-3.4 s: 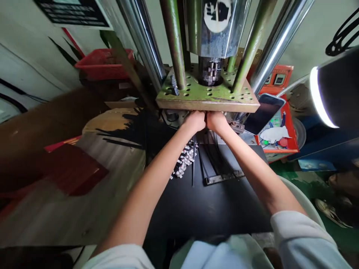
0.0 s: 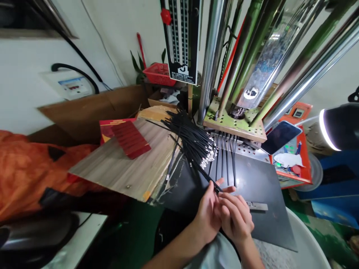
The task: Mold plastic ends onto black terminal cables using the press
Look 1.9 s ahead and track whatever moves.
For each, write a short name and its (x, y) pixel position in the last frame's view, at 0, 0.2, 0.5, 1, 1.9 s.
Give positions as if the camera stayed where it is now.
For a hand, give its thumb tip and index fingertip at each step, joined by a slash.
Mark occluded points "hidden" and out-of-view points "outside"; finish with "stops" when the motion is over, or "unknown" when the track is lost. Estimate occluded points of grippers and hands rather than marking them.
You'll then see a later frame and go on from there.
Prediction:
small bunch of black terminal cables: (214, 185) (221, 184) (235, 196) (200, 250) (231, 240)
single black terminal cable: hidden hidden hidden (319, 188) (272, 241)
right hand: (227, 207)/(219, 201) (223, 202)/(215, 187) (228, 212)/(221, 202) (319, 215)/(322, 220) (253, 210)/(246, 210)

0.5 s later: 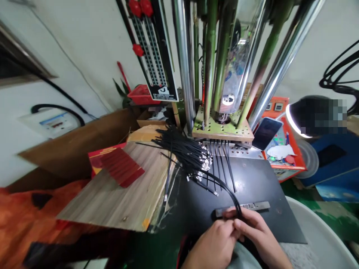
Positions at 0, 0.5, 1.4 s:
small bunch of black terminal cables: (236, 203) outside (240, 252)
single black terminal cable: hidden (307, 178) (279, 242)
left hand: (238, 228)/(246, 239) (215, 251)/(228, 252) (244, 215)/(251, 223)
right hand: (232, 222)/(224, 213) (312, 204)/(317, 209) (256, 214)/(250, 215)

